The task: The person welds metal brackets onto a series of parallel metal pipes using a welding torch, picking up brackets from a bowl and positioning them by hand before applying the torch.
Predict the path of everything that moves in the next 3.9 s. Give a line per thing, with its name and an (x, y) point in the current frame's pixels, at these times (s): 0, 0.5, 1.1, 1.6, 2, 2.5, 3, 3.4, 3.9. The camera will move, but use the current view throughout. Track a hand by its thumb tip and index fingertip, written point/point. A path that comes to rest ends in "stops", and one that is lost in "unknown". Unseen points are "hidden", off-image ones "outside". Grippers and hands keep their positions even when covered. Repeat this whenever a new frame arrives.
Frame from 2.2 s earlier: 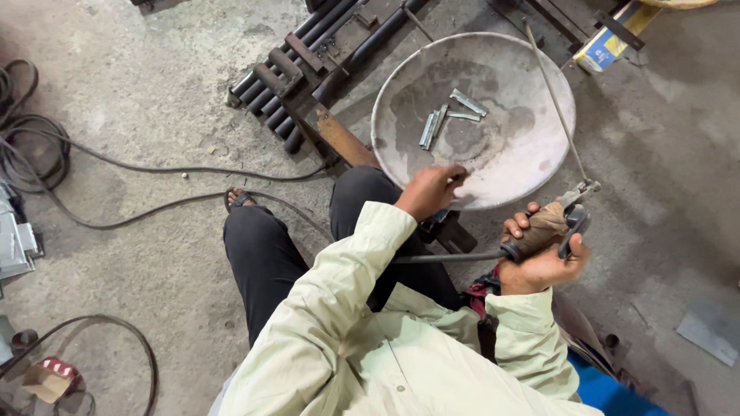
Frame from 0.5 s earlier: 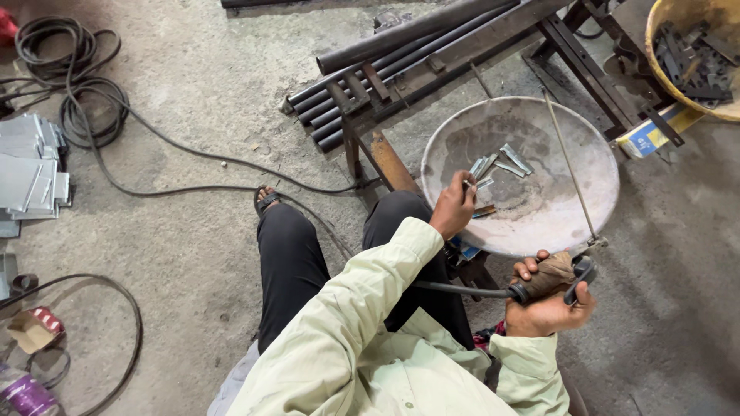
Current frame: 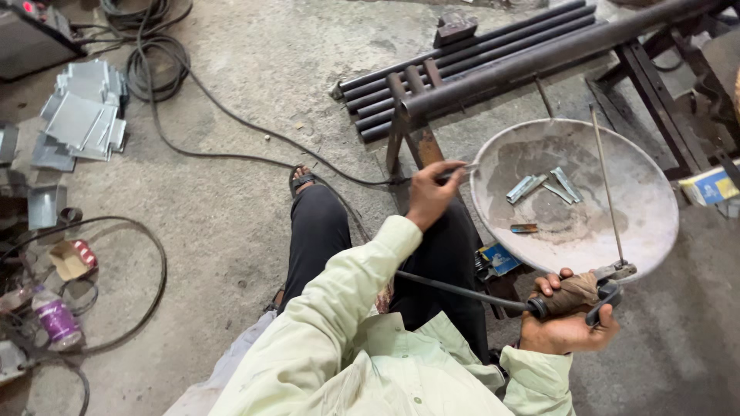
welding electrode holder with rod: (578, 292) (485, 250) (464, 222) (469, 218) (470, 219) (470, 218) (470, 217) (470, 218) (481, 235)
small silver metal bracket: (460, 170) (351, 178) (368, 178) (377, 172) (380, 174) (374, 166) (367, 163) (368, 165) (374, 171)
left hand: (461, 171)/(462, 162) (357, 175)/(355, 168) (373, 182)/(372, 172) (371, 183)/(370, 167) (370, 180)/(371, 176) (371, 177)/(371, 173) (375, 175)/(375, 178) stops
right hand: (611, 308)/(591, 275) (502, 256)/(499, 225) (483, 223)/(473, 197) (486, 219)/(477, 195) (487, 219)/(478, 196) (489, 220)/(479, 196) (488, 218)/(477, 194) (488, 219)/(478, 195) (497, 238)/(487, 215)

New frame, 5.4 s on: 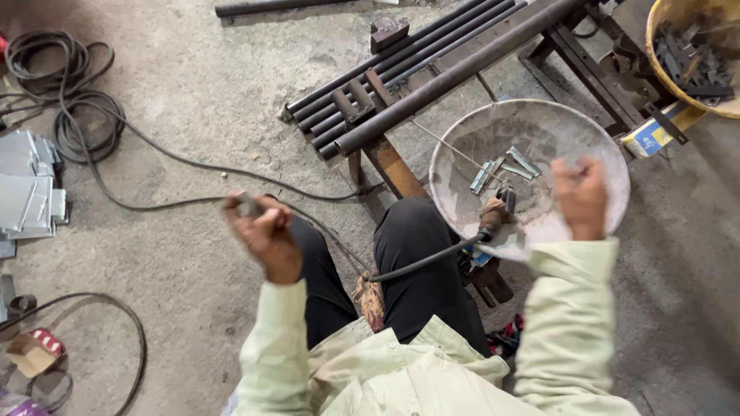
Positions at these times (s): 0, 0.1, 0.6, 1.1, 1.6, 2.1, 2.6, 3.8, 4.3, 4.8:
welding electrode holder with rod: (496, 213) (496, 213) (496, 213) (496, 213) (496, 213) (496, 213) (496, 213) (450, 186) (418, 211) (406, 209)
small silver metal bracket: (246, 205) (183, 233) hidden hidden hidden hidden (346, 198) (355, 158) (355, 153) (351, 158)
left hand: (271, 209)/(243, 196) (250, 210)/(217, 197) (240, 203)/(209, 183) (228, 219)/(201, 197) (218, 222)/(199, 198) (153, 295)/(144, 265) (336, 182)/(339, 183) (363, 167)/(366, 170) (358, 166)/(363, 169) (356, 170)/(361, 172)
right hand: (556, 161)/(578, 160) (613, 150)/(633, 140) (562, 209)/(579, 209) (545, 215)/(556, 219) (602, 222)/(608, 226) (677, 211)/(677, 208) (520, 201)/(531, 217) (484, 184)/(446, 169) (386, 227)/(435, 192) (382, 226)/(422, 192)

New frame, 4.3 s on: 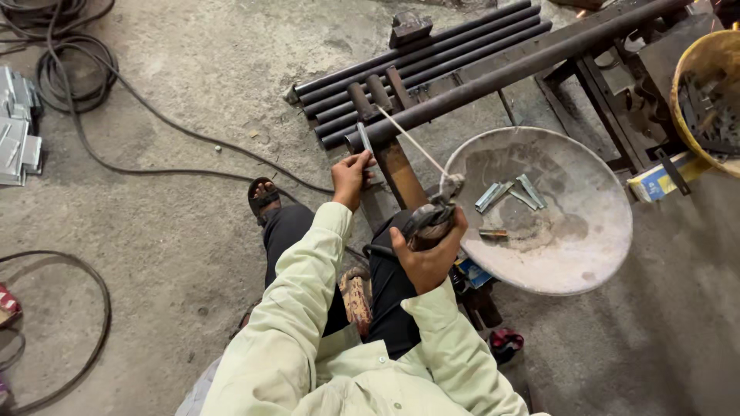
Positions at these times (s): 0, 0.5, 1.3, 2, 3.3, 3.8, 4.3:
right hand: (396, 229)/(453, 203) (393, 229)/(443, 202) (390, 230)/(437, 200) (389, 230)/(436, 200) (395, 232)/(437, 202) (398, 231)/(448, 205) (395, 232)/(443, 204)

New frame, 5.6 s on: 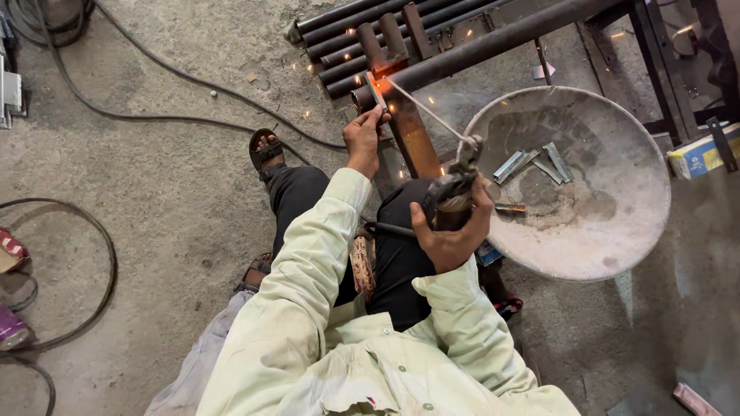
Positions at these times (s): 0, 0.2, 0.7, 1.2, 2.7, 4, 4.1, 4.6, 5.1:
welding electrode holder with rod: (452, 194) (450, 192) (451, 191) (484, 193) (456, 192) (462, 200) (462, 201) (469, 199) (468, 198)
small silver metal bracket: (377, 92) (375, 94) (376, 95) (378, 94) (376, 100) (391, 99) stops
left hand: (378, 110)/(383, 112) (378, 109)/(382, 111) (379, 110)/(384, 113) (379, 111)/(385, 113) (379, 112)/(384, 114) (370, 116)/(373, 115) (375, 123)/(377, 117) outside outside
right hand: (415, 206)/(475, 178) (414, 204)/(472, 176) (416, 202)/(471, 175) (450, 203)/(494, 191) (418, 202)/(472, 179) (426, 209)/(478, 196) (426, 209)/(478, 195) (433, 207)/(485, 193) (434, 205)/(483, 190)

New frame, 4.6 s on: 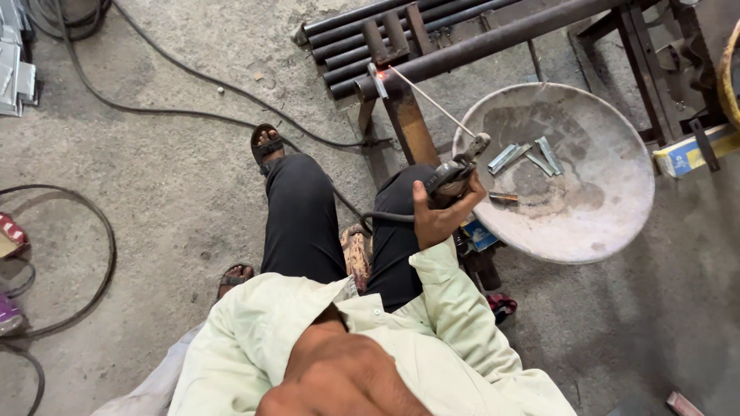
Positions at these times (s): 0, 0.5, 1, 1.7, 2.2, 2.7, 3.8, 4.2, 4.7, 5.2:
welding electrode holder with rod: (453, 176) (453, 175) (448, 169) (446, 170) (447, 173) (449, 178) (455, 179) (423, 189) (392, 198) (391, 197)
left hand: outside outside (331, 168)/(316, 154) (330, 165)/(317, 153) (324, 151)/(311, 137) (332, 148)/(314, 119) (337, 150)/(316, 121) (356, 234)/(359, 208) outside outside
right hand: (419, 183)/(469, 171) (420, 181)/(467, 167) (417, 174)/(463, 161) (413, 176)/(461, 156) (414, 180)/(466, 164) (415, 183)/(468, 166) (421, 189)/(474, 172) (398, 206)/(439, 181) (374, 213)/(402, 191) (374, 205)/(401, 183)

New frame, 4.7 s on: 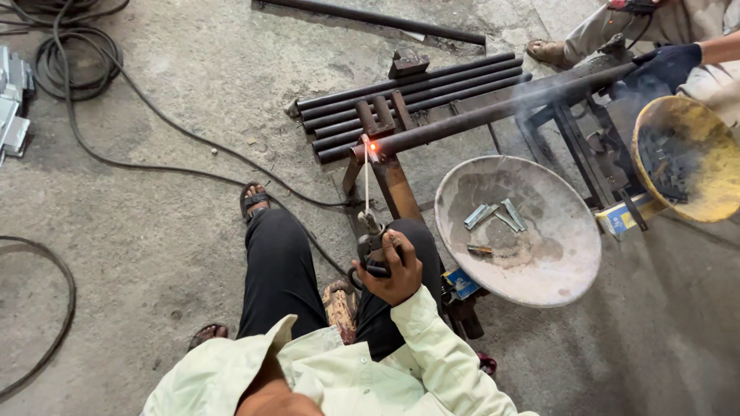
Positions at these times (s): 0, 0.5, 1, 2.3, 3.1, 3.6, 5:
welding electrode holder with rod: (375, 244) (374, 242) (369, 244) (365, 234) (365, 237) (364, 232) (368, 231)
left hand: outside outside (214, 302)/(232, 211) (297, 205)/(286, 195) stops
right hand: (358, 260)/(385, 234) (357, 252)/(384, 227) (353, 256)/(376, 230) (350, 250)/(372, 221) (350, 251)/(371, 223) (351, 247)/(371, 220) (357, 245)/(385, 219)

